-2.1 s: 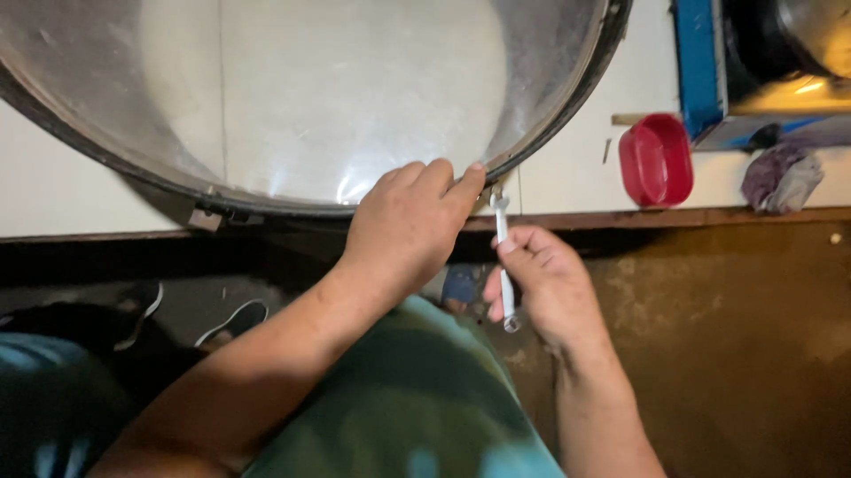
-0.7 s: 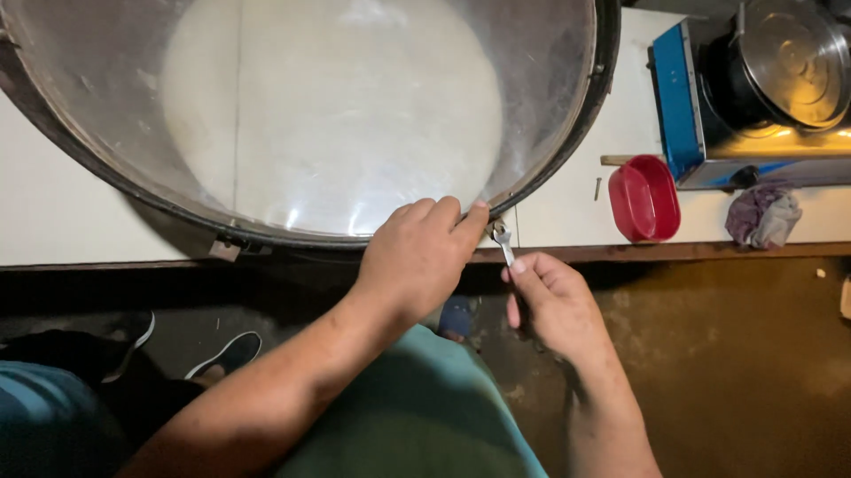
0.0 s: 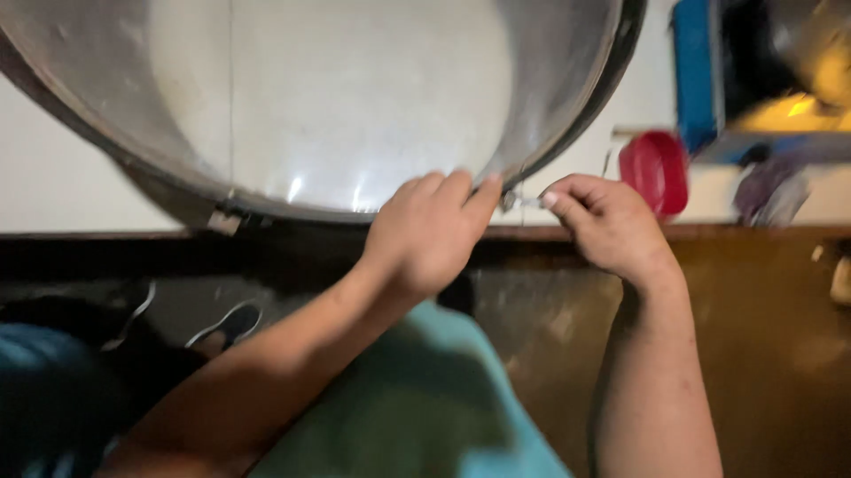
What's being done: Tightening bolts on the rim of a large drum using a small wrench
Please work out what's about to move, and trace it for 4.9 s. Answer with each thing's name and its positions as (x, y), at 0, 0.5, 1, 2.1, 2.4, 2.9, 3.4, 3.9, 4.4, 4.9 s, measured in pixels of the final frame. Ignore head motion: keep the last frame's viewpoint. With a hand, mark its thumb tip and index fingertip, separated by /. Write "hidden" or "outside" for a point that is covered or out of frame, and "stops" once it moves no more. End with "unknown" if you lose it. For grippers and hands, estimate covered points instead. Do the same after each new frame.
small silver wrench: (558, 203) (530, 259) (512, 267) (535, 258) (519, 260) (492, 263) (548, 196) (529, 214) (525, 207) (518, 202)
left hand: (480, 216)/(490, 188) (471, 217)/(488, 178) (486, 214)/(494, 184) (484, 209)/(489, 187) (481, 210)/(491, 187) (477, 209)/(490, 189) (457, 217)/(485, 183) (480, 209)/(484, 190) (472, 207)/(473, 197) (452, 207)/(456, 202)
right hand: (547, 196)/(541, 202) (532, 252)/(520, 272) (518, 242)/(503, 248) (534, 259)/(521, 266) (525, 260)/(504, 266) (497, 247)/(481, 246) (545, 198)/(542, 200) (504, 210)/(513, 210) (506, 209)/(513, 202) (506, 211)/(515, 208)

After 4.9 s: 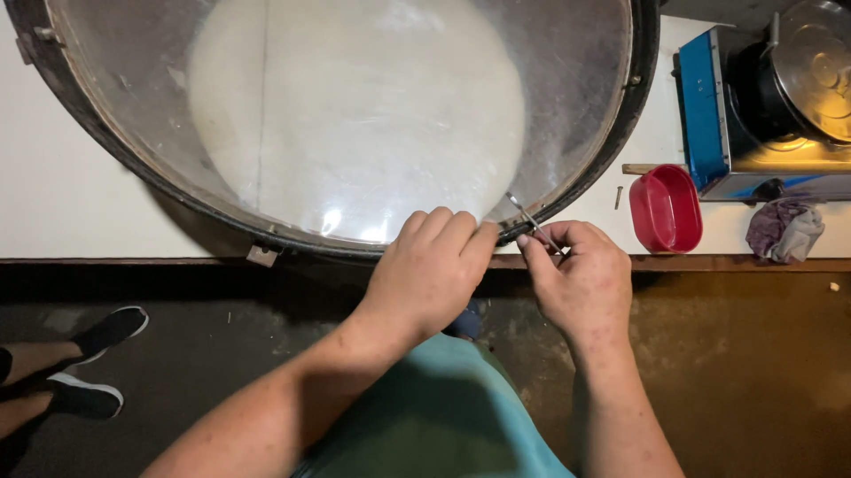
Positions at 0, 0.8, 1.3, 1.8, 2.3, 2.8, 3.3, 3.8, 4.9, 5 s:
small silver wrench: (543, 235) (572, 229) (561, 235) (570, 247) (571, 263) (543, 292) (530, 290) (600, 213) (528, 290) (551, 263)
metal tension bolt: hidden (534, 238) (534, 238) (534, 238) (534, 238) (526, 238) (524, 237) (514, 238) stops
left hand: (482, 241)/(486, 236) (508, 246)/(514, 241) (509, 243)/(509, 243) (510, 235)/(503, 234) (500, 237)/(498, 238) (499, 246)/(498, 241) (501, 277)/(500, 246) (507, 281)/(495, 250) (504, 295)/(493, 248) (506, 291)/(497, 247)
right hand: (530, 243)/(539, 241) (553, 242)/(559, 228) (543, 248)/(548, 228) (559, 263)/(557, 240) (578, 277)/(558, 255) (542, 300)/(533, 295) (525, 302)/(514, 299) (600, 212)/(594, 217) (522, 295)/(518, 300) (555, 268)/(547, 278)

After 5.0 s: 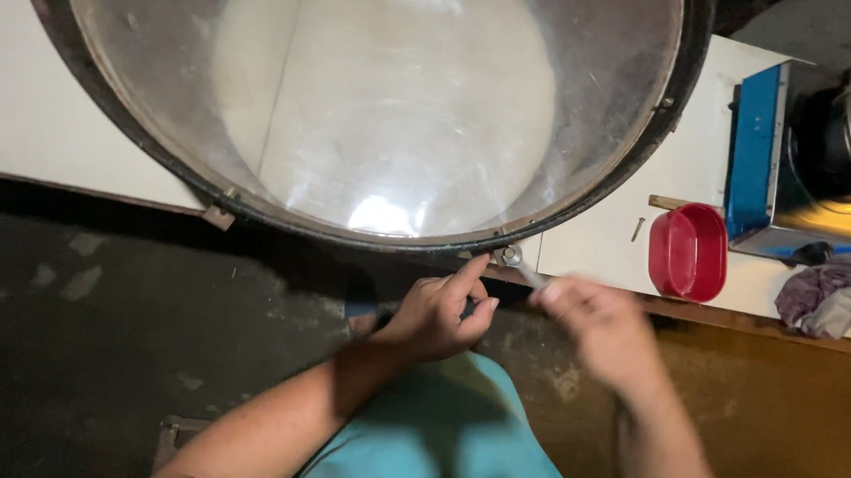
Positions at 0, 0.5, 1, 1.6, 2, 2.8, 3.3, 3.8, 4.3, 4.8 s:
small silver wrench: (543, 285) (568, 311) (500, 320) (560, 262) (565, 308) (493, 311) (608, 253) (498, 323) (483, 312) (573, 242)
left hand: (489, 306)/(490, 258) (495, 310)/(485, 259) (485, 321)/(488, 259) (491, 312)/(491, 256) (491, 312)/(486, 257) (478, 328)/(485, 256) (488, 311)/(486, 256) (478, 318)/(486, 259) (478, 323)/(485, 260) (490, 316)/(486, 258)
right hand: (545, 292)/(535, 301) (570, 314)/(558, 327) (502, 313)/(480, 334) (561, 257)/(558, 261) (572, 316)/(561, 306) (482, 320)/(487, 317) (611, 253)/(604, 256) (500, 313)/(491, 330) (480, 306)/(475, 315) (582, 239)/(580, 242)

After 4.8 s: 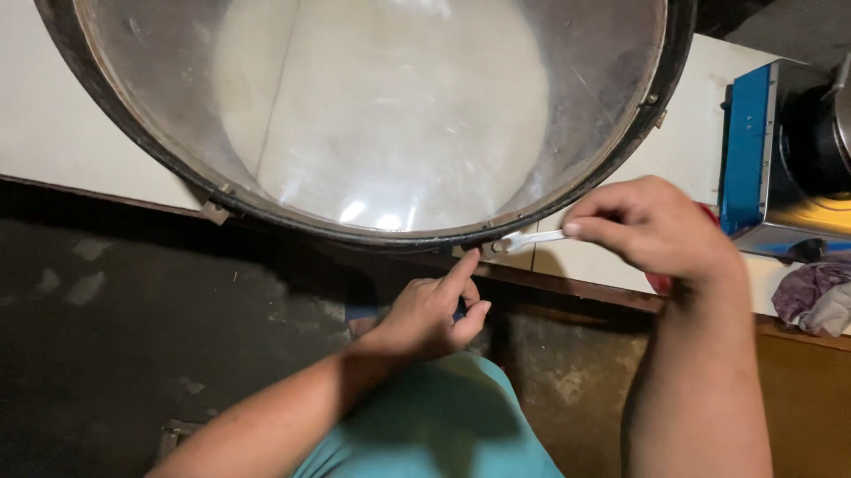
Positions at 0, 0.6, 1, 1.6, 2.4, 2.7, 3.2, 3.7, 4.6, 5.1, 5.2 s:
small silver wrench: (561, 235) (497, 317) (454, 303) (486, 305) (519, 313) (486, 318) (444, 297) (445, 291) (557, 272) (517, 271) (517, 270)
left hand: (482, 310)/(478, 253) (474, 311)/(475, 255) (460, 314)/(473, 254) (468, 314)/(476, 256) (474, 305)/(474, 253) (471, 304)/(476, 255) (457, 307)/(486, 255) (465, 329)/(479, 252) (473, 301)/(480, 253) (470, 300)/(478, 264) (471, 299)/(479, 272)
right hand: (569, 231)/(568, 234) (494, 314)/(485, 318) (452, 294)/(450, 299) (481, 307)/(474, 320) (515, 310)/(511, 318) (483, 302)/(475, 317) (457, 277)/(447, 290) (464, 275)/(441, 291) (498, 274)/(519, 258) (509, 258)/(509, 247) (504, 259)/(513, 251)

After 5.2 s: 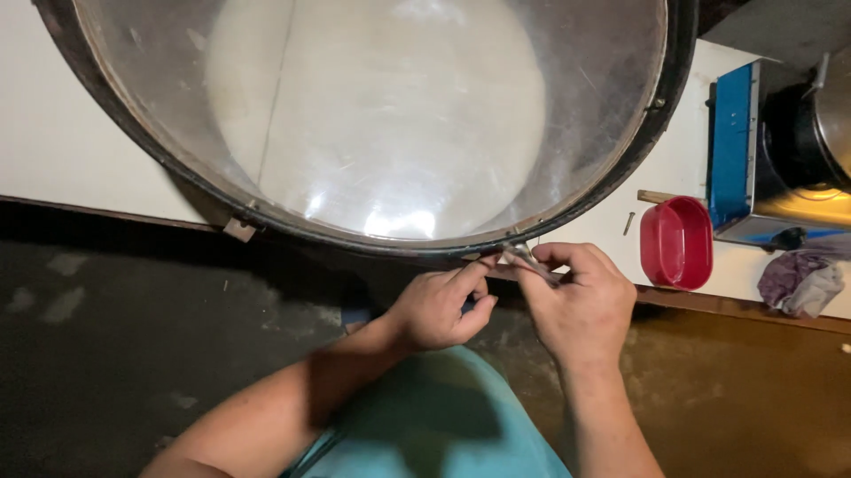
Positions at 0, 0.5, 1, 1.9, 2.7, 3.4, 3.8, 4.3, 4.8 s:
left hand: (494, 301)/(501, 273) (492, 296)/(498, 265) (500, 257)/(511, 260) (496, 255)/(505, 268) (495, 256)/(501, 266) (494, 256)/(504, 257) (495, 253)/(501, 263) (494, 257)/(502, 267) (501, 249)/(512, 253)

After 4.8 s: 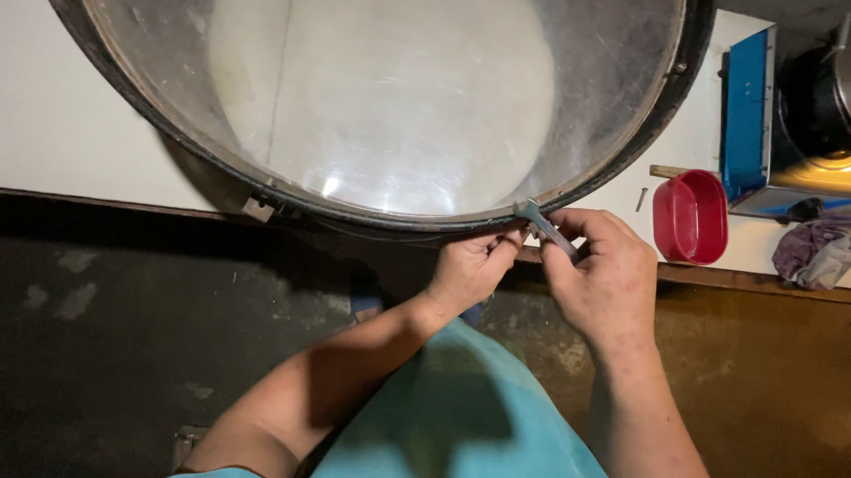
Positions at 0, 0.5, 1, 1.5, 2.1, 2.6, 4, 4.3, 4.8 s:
small silver wrench: (558, 238) (560, 238) (570, 232) (562, 235) (564, 239) (561, 239) (649, 279) (739, 260) (652, 215)
metal tension bolt: (535, 230) (535, 229) hidden hidden hidden hidden (605, 277) (697, 243) (704, 223)
left hand: (521, 225)/(532, 228) (523, 223)/(530, 232) (514, 233)/(517, 252) (507, 235)/(512, 252) (506, 238)/(513, 251) (511, 231)/(511, 254) (505, 234)/(509, 243) (499, 233)/(502, 233) (488, 232)/(481, 227)
right hand: (548, 238)/(554, 222) (554, 240)/(556, 223) (550, 232)/(564, 227) (540, 229)/(562, 222) (539, 234)/(564, 225) (536, 236)/(559, 216) (626, 278)/(622, 277) (715, 244)/(705, 249) (642, 207)/(642, 207)

